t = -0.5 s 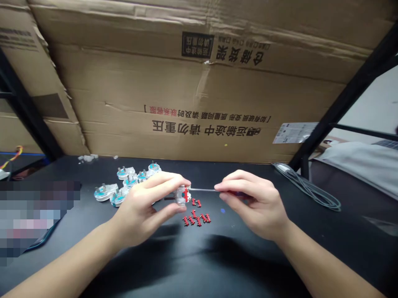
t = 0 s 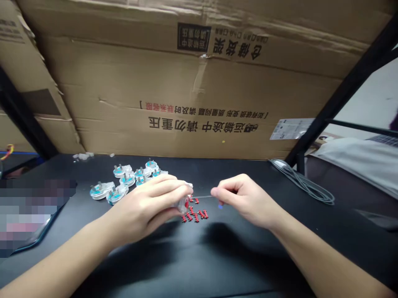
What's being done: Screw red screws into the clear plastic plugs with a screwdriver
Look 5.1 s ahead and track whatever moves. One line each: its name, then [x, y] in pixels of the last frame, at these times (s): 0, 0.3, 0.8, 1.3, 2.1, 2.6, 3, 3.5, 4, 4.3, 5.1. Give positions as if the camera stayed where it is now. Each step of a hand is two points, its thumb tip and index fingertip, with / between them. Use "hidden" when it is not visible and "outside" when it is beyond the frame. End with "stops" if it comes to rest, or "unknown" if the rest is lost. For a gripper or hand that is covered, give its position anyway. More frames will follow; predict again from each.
red and purple handled screwdriver: [219, 196] [224, 181] [227, 183] [226, 181] [220, 182] [213, 188] [206, 193] [206, 195] [205, 197] [197, 193] [211, 172]
clear plastic plug with teal insert: [185, 197] [183, 190] [184, 191] [183, 190] [181, 188] [181, 187] [189, 199] [191, 201] [186, 197] [164, 180] [156, 170]
red clamp with screws: [187, 203] [183, 184] [184, 187] [183, 184] [182, 182] [186, 186] [193, 202] [195, 200] [195, 198] [191, 200] [186, 203]
left hand: [178, 207]/[195, 193] [184, 192]/[188, 180] [182, 196]/[188, 181] [182, 195]/[186, 180] [180, 193]/[185, 178] [181, 195]/[190, 178] [187, 206]/[198, 191] [187, 208]/[198, 194] [185, 203]/[194, 183] [171, 181]/[169, 166] [162, 171]/[164, 167]
right hand: [209, 189]/[222, 209] [226, 177]/[226, 169] [223, 181]/[234, 161] [232, 175]/[235, 161] [227, 178]/[224, 166] [208, 190]/[207, 193] [193, 196]/[192, 204] [195, 197]/[191, 203] [194, 200]/[199, 205] [193, 200]/[192, 201] [210, 176]/[209, 170]

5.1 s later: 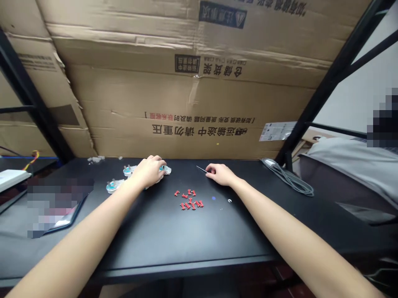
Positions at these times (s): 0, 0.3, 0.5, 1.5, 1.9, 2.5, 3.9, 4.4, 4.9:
left hand: [165, 170]/[166, 168] [166, 175]/[168, 172] [165, 173]/[168, 171] [172, 179]/[176, 180] [172, 180]/[176, 183] [172, 181]/[176, 183] stops

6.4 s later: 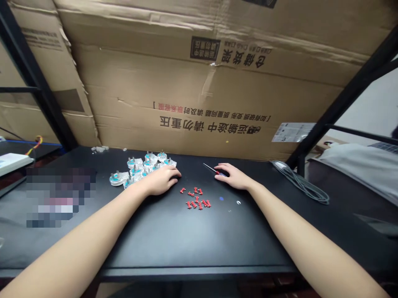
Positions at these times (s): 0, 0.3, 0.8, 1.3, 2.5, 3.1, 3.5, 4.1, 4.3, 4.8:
red and purple handled screwdriver: [216, 171] [217, 171] [221, 169] [219, 171] [220, 165] [213, 174] [213, 178] [191, 192] [194, 192] [218, 172]
clear plastic plug with teal insert: hidden hidden hidden hidden [160, 169] [170, 171] [181, 166] [175, 162] [178, 166] [195, 175]
red clamp with screws: [191, 194] [191, 194] [191, 194] [191, 194] [191, 194] [191, 194] [191, 194] [190, 193] [192, 195] [201, 176]
left hand: [177, 179]/[182, 179] [178, 180]/[181, 179] [178, 180]/[181, 178] [178, 180]/[182, 179] [164, 173]/[164, 166] [174, 175]/[176, 171] [191, 163]/[188, 155] [181, 158]/[178, 156] [185, 165]/[181, 161] [198, 183]/[198, 169]
right hand: [215, 176]/[214, 169] [217, 176]/[217, 173] [221, 172]/[222, 172] [221, 172]/[218, 172] [223, 171]/[219, 169] [209, 174]/[203, 174] [204, 176]/[201, 177] [190, 195]/[189, 196] [191, 196]/[192, 196] [201, 173]/[202, 176]

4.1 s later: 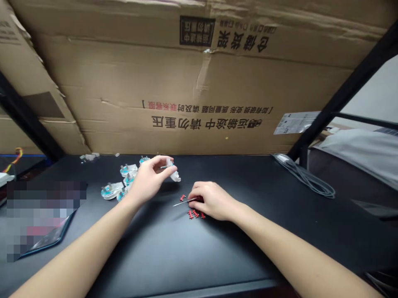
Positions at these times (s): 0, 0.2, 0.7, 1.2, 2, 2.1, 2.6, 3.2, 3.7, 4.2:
red and purple handled screwdriver: [192, 199] [196, 199] [221, 181] [229, 188] [223, 192] [223, 192] [223, 191] [222, 191] [219, 178] [218, 180]
clear plastic plug with teal insert: [172, 170] [176, 174] [195, 186] [202, 196] [201, 194] [200, 194] [201, 194] [203, 196] [196, 188] [194, 189]
red clamp with screws: [191, 199] [193, 201] [201, 184] [204, 187] [202, 187] [202, 187] [204, 189] [205, 191] [192, 180] [189, 177]
left hand: [179, 166]/[174, 162] [183, 174]/[179, 167] [199, 196]/[198, 177] [209, 206]/[209, 183] [206, 202]/[213, 190] [206, 202]/[213, 186] [208, 205]/[212, 188] [208, 206]/[213, 191] [198, 192]/[199, 178] [194, 187]/[197, 176]
right hand: [191, 203]/[190, 204] [192, 204]/[193, 204] [202, 184]/[203, 187] [205, 188]/[206, 190] [203, 190]/[205, 195] [203, 189]/[205, 193] [204, 187]/[204, 194] [205, 186]/[202, 194] [217, 179]/[210, 184] [215, 181]/[207, 185]

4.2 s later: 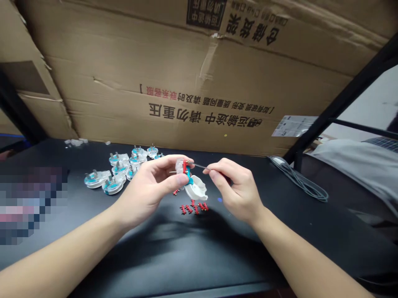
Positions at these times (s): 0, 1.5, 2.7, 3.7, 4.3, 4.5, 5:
red and purple handled screwdriver: [216, 171] [227, 166] [218, 172] [217, 226] [222, 220] [223, 220] [229, 206]
clear plastic plug with teal insert: [189, 178] [182, 172] [183, 178] [200, 221] [201, 215] [201, 214] [200, 198]
red clamp with screws: [185, 167] [182, 164] [183, 168] [204, 206] [205, 200] [205, 201] [202, 188]
left hand: [190, 175]/[194, 163] [186, 172]/[189, 161] [186, 174]/[191, 166] [208, 204]/[216, 212] [207, 206]/[217, 202] [208, 204]/[215, 204] [207, 201]/[210, 186]
right hand: [212, 172]/[204, 177] [231, 167]/[239, 158] [217, 174]/[213, 178] [207, 203]/[202, 197] [210, 196]/[205, 198] [209, 196]/[203, 199] [207, 198]/[210, 187]

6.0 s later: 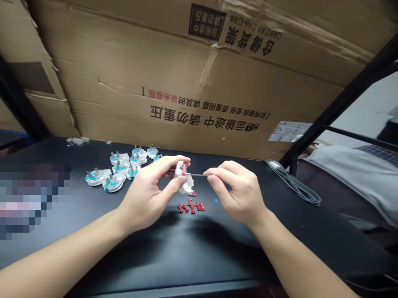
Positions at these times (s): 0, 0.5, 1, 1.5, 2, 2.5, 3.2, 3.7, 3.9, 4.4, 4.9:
red and purple handled screwdriver: [216, 176] [221, 175] [221, 177] [222, 176] [220, 179] [204, 174] [179, 197] [190, 181] [188, 191] [192, 188] [181, 190]
clear plastic plug with teal insert: [184, 176] [176, 166] [177, 167] [178, 166] [179, 171] [164, 169] [188, 160] stops
clear plastic plug with teal insert: [159, 158] [159, 158] [159, 158] [159, 158] [159, 158] [159, 158] [163, 162] [166, 170] [166, 175] [183, 172] [176, 164]
left hand: [186, 177]/[189, 162] [178, 169]/[183, 156] [179, 171]/[184, 156] [181, 171]/[185, 156] [183, 178]/[187, 164] [170, 173]/[165, 163] [157, 168]/[165, 154] [161, 174]/[169, 168] [165, 178]/[170, 167] [182, 174]/[181, 170] [172, 156]/[169, 152]
right hand: [210, 176]/[205, 179] [224, 174]/[226, 169] [226, 173]/[235, 167] [217, 181]/[232, 170] [214, 179]/[214, 181] [201, 178]/[200, 179] [180, 197]/[170, 195] [190, 183]/[179, 177] [186, 192]/[177, 188] [188, 185]/[182, 163] [181, 197]/[178, 195]

